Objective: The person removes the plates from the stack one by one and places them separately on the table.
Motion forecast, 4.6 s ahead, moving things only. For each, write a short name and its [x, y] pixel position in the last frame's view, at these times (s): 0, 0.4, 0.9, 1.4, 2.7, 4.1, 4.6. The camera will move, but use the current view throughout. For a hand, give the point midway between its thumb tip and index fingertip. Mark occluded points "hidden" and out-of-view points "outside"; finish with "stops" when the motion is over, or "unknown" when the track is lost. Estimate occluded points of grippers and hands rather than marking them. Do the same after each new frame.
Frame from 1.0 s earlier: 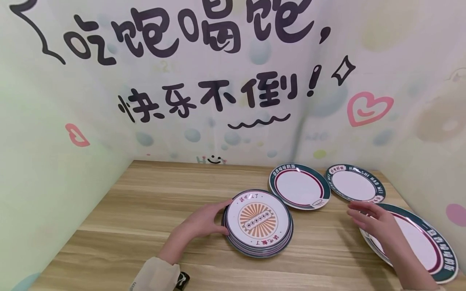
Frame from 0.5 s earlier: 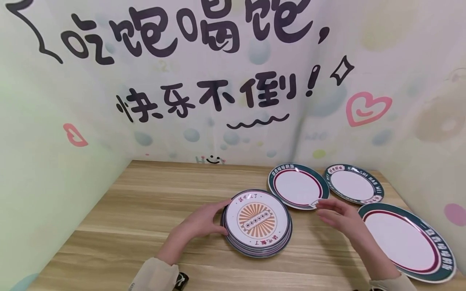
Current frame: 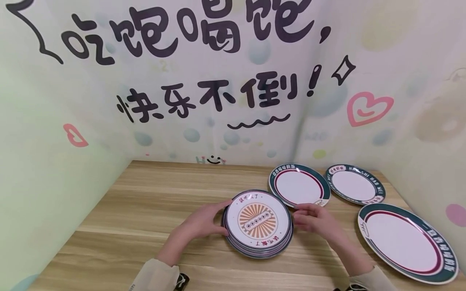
orange sunburst plate: [257, 220] [257, 220] [257, 220] [262, 222] [314, 227] [329, 246] [328, 247]
right hand: [293, 211] [286, 212] [286, 213] [290, 213] [347, 218] [360, 231] [358, 235]

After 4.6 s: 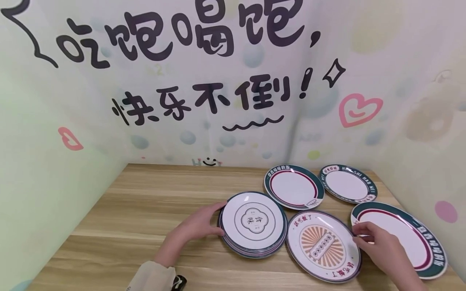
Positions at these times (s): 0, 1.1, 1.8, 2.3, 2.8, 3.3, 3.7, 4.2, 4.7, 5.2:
white plate with flower outline: [254, 220] [254, 220] [254, 220] [254, 219] [254, 219] [254, 218] [254, 218] [242, 207] [224, 190] [210, 180]
left hand: [225, 217] [224, 213] [224, 207] [225, 207] [224, 205] [225, 205] [225, 207] [212, 200] [195, 188] [183, 184]
right hand: [351, 232] [304, 215] [289, 214] [279, 216] [276, 220] [276, 221] [276, 221] [275, 225] stops

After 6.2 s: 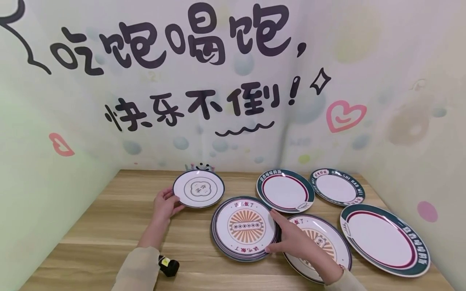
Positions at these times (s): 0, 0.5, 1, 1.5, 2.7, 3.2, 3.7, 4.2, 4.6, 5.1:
orange sunburst plate: [245, 226] [245, 226] [245, 226] [245, 226] [245, 226] [245, 226] [245, 226] [244, 227] [241, 226] [236, 227]
left hand: [175, 193] [177, 195] [176, 196] [181, 200] [202, 209] [212, 218] [215, 222] [215, 223] [213, 222] [210, 221]

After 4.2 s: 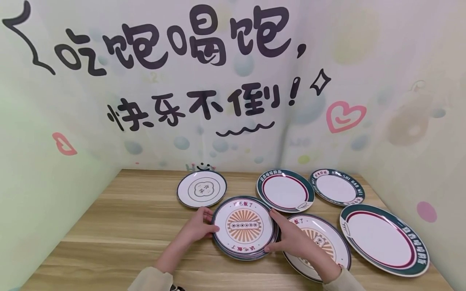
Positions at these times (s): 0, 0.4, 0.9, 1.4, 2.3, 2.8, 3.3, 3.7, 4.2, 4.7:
orange sunburst plate: [244, 226] [241, 225] [236, 225] [232, 226] [208, 207] [187, 195] [169, 185] [162, 182] [155, 182] [154, 183]
left hand: [215, 222] [213, 221] [210, 221] [205, 216] [180, 206] [162, 201] [146, 195] [141, 193] [135, 194] [135, 194]

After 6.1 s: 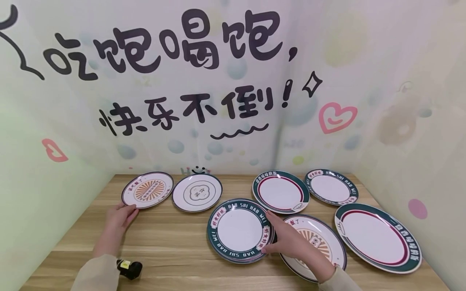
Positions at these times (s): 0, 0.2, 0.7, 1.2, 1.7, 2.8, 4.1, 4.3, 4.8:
left hand: [130, 203] [130, 204] [130, 203] [136, 202] [144, 201] [165, 201] [194, 212] [197, 213] [204, 217]

